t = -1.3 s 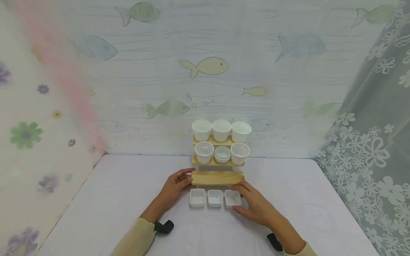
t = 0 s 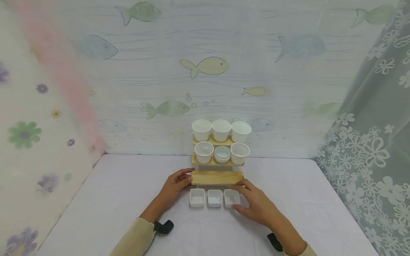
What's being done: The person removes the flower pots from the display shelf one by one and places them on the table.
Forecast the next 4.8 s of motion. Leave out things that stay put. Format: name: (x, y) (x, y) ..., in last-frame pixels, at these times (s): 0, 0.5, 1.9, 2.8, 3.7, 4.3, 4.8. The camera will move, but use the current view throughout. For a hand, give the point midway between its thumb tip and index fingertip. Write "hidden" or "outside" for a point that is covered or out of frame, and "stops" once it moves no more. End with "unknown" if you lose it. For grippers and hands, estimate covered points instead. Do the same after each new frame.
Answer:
right hand: (229, 197) (235, 189) (244, 158) (239, 152) stops

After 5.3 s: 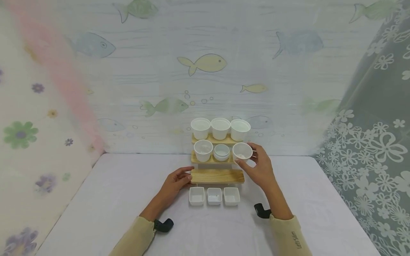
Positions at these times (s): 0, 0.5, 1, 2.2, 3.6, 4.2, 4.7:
white round flared pot: (242, 153) (245, 156) (245, 158) (251, 170) (260, 185) (266, 196) (269, 202)
left hand: (191, 173) (191, 173) (191, 172) (191, 172) (192, 180) (194, 187) (195, 191)
right hand: (240, 153) (244, 155) (243, 157) (248, 168) (255, 183) (261, 195) (264, 201)

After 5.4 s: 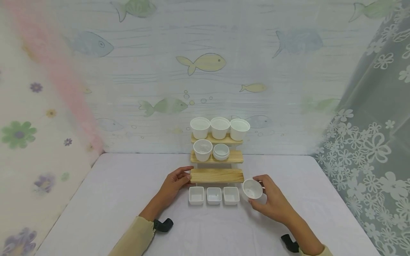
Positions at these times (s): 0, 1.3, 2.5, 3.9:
white round flared pot: (252, 191) (247, 188) (244, 187) (244, 187)
left hand: (190, 172) (190, 164) stops
right hand: (249, 189) (242, 187) (242, 178) (239, 168)

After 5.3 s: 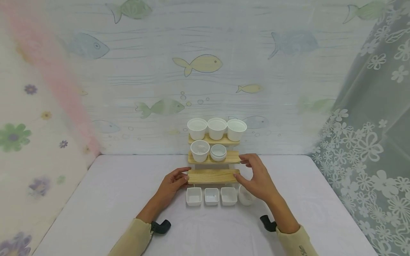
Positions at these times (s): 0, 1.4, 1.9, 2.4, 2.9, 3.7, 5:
right hand: (235, 166) (223, 152) (221, 149) (219, 149) (219, 153) stops

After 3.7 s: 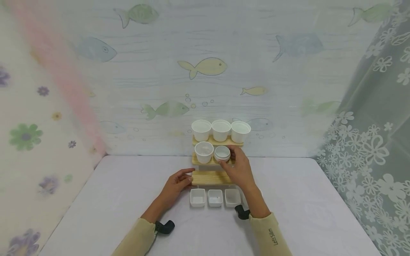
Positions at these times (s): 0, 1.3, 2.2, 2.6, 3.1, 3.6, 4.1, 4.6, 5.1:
small white rounded pot: (222, 154) (223, 155) (226, 156) (227, 157) (228, 159) (230, 162) (233, 166) (237, 169) (241, 174)
right hand: (221, 154) (221, 154) (224, 155) (226, 157) (226, 159) (227, 161) (230, 165) (234, 169) (237, 174)

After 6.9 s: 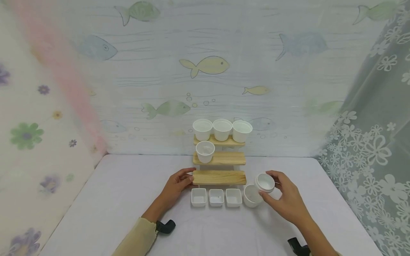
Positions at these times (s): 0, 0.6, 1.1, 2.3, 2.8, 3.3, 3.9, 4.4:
small white rounded pot: (265, 183) (269, 185) (274, 187) (272, 196) stops
right hand: (261, 182) (266, 185) (269, 185) (267, 194) (267, 196) (265, 195) (262, 186) (258, 180)

